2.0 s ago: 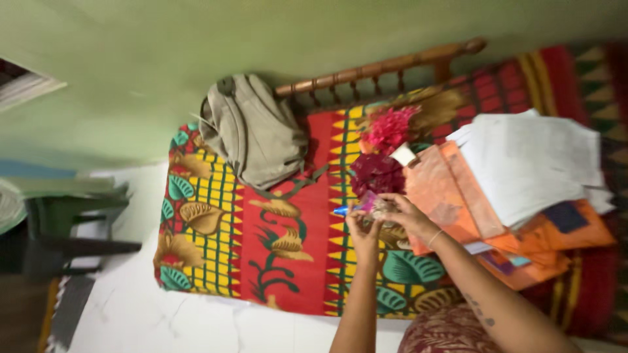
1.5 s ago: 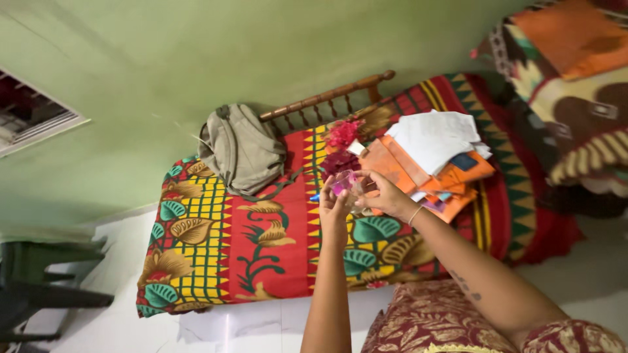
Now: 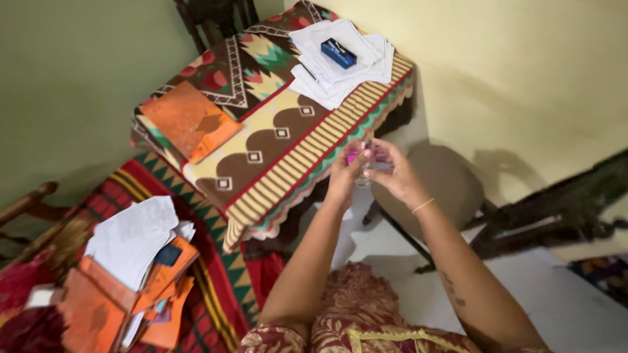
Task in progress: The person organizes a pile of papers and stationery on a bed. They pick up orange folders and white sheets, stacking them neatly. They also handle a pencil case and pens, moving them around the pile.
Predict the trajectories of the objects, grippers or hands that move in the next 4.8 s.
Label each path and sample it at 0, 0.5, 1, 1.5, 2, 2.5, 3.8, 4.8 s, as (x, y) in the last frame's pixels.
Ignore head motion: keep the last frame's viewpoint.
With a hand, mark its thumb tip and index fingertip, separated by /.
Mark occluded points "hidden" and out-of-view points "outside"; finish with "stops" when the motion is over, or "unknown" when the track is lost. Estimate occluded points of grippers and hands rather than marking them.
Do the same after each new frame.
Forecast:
small clear container with pink contents: (365, 158) (336, 106) (298, 67) (287, 72) stops
left hand: (365, 156)/(358, 144) (337, 106)/(329, 97) (278, 86)/(273, 87) (268, 96)/(265, 98) (247, 106)/(244, 106) (187, 185)/(181, 183) outside outside
right hand: (366, 176)/(373, 146) (335, 118)/(339, 87) (295, 83)/(295, 58) (286, 84)/(286, 65) (265, 76)/(267, 50) (196, 144)/(183, 118) (112, 297)/(108, 283) (160, 334)/(169, 321)

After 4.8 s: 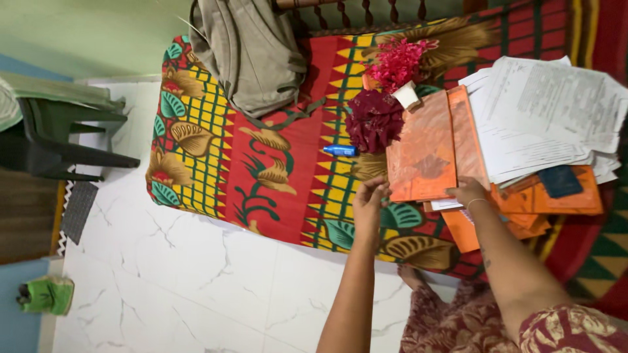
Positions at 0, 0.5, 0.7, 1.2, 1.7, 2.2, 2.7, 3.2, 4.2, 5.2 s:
orange folder: (422, 147) (411, 157) (411, 156) (412, 146) (393, 159) (381, 209) outside hidden hidden outside
left hand: (382, 187)/(382, 181) (366, 190)/(368, 185) (365, 191)/(366, 185) (358, 195)/(360, 189) (340, 213)/(342, 204) (328, 219)/(363, 209) (600, 313)/outside outside unknown
right hand: (440, 187)/(448, 176) (424, 190)/(458, 190) (420, 193)/(442, 191) (415, 181)/(420, 182) (418, 144)/(415, 140) (436, 215)/(427, 201) outside unknown

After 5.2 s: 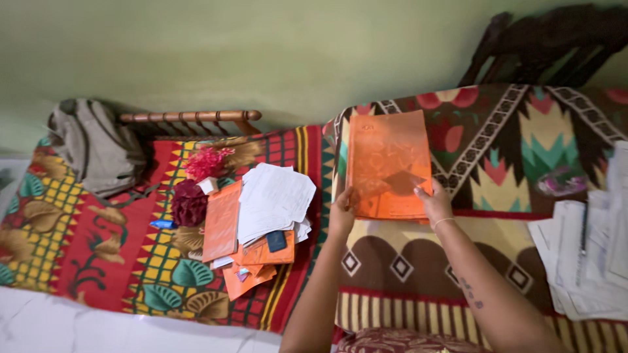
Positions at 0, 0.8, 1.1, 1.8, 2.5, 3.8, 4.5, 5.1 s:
stack of printed white sheets: (274, 200) (274, 200) (274, 200) (274, 200) (274, 200) (286, 201) (256, 160) (193, 221)
left hand: (354, 209)/(351, 189) (344, 212)/(343, 193) (340, 229)/(338, 211) (197, 350)/(192, 339) (176, 307)/(176, 298) (232, 220)/(234, 216) (215, 241)/(218, 234) (138, 300)/(158, 280)
right hand: (415, 189)/(419, 177) (403, 190)/(419, 177) (403, 188)/(418, 172) (299, 247)/(311, 214) (294, 210)/(306, 194) (292, 215)/(299, 212) (265, 177)/(268, 172) (219, 255)/(224, 237)

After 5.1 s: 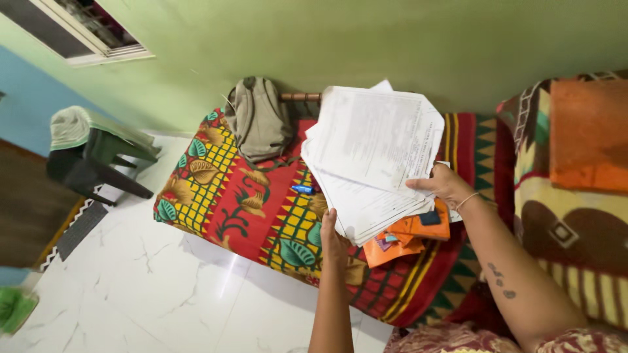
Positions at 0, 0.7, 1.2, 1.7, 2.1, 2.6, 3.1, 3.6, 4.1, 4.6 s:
stack of printed white sheets: (373, 159) (415, 213) (532, 218) outside outside outside outside outside outside outside
left hand: (332, 210)/(340, 203) (381, 252)/(369, 232) (502, 259)/(483, 236) outside outside outside outside outside outside outside
right hand: (408, 184)/(406, 174) (493, 269)/(488, 224) outside outside outside outside outside outside outside outside

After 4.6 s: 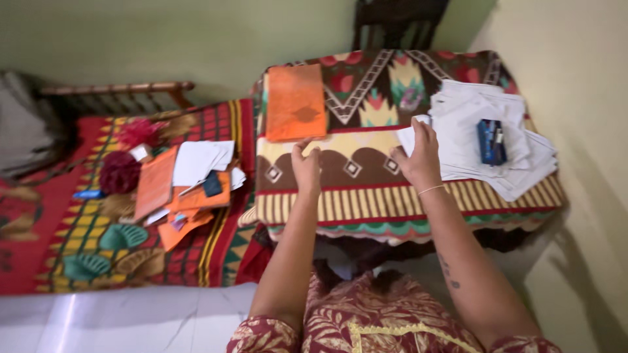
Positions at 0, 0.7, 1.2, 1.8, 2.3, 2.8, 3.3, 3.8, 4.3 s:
bunch of handwritten white sheets: (201, 162) (201, 162) (201, 162) (201, 162) (201, 162) (196, 169) (184, 168) (126, 172) (114, 232)
left hand: (317, 149)/(310, 140) (116, 257)/(111, 248) (58, 305)/(53, 299) (97, 234)/(95, 229) (147, 195)/(148, 193) (157, 201)/(159, 199) (150, 201)/(152, 199) (106, 206)/(104, 202) (102, 246)/(99, 232)
right hand: (392, 150)/(415, 118) (220, 218)/(227, 186) (172, 219)/(179, 190) (213, 173)/(224, 161) (222, 187)/(242, 178) (212, 184)/(224, 177) (202, 181)/(214, 175) (158, 176)/(166, 162) (150, 207)/(160, 184)

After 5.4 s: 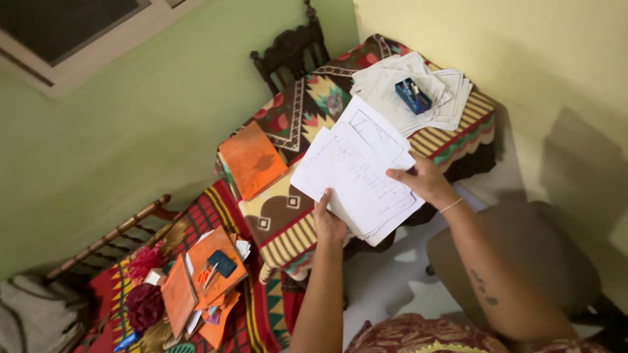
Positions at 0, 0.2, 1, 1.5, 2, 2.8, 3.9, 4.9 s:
bunch of handwritten white sheets: (358, 172) (373, 155) (350, 111) (357, 104) (380, 91) (392, 115) (392, 115) hidden
blue pencil case with pens: (413, 96) (413, 96) (413, 96) (411, 98) (448, 79) (405, 98) hidden hidden
left hand: (328, 192)/(324, 184) (354, 171)/(348, 167) (343, 120)/(338, 120) (352, 104)/(349, 103) (369, 91)/(366, 93) (355, 123)/(351, 125) (236, 296)/(231, 293) outside
right hand: (391, 171)/(391, 157) (402, 150)/(405, 137) (426, 96)/(428, 88) (411, 106)/(426, 82) (440, 84)/(467, 61) (395, 107)/(411, 80) (279, 186)/(274, 160) (208, 252)/(201, 235)

